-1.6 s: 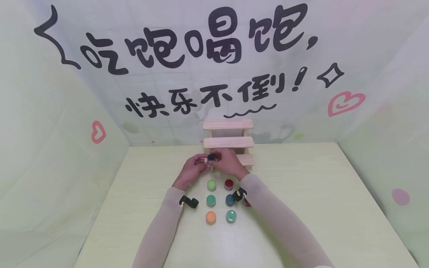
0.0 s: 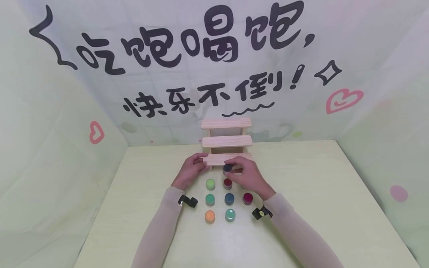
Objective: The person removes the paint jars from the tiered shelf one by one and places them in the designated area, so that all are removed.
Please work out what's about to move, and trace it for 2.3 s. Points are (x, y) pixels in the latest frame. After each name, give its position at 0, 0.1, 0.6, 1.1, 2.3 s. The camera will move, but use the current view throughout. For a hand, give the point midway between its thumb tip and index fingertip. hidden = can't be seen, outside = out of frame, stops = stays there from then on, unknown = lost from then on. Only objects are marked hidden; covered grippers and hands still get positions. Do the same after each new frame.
black paint jar: (227, 169) (229, 170) (234, 179) (239, 188) (252, 211)
right hand: (226, 169) (227, 170) (233, 180) (237, 189) (251, 213)

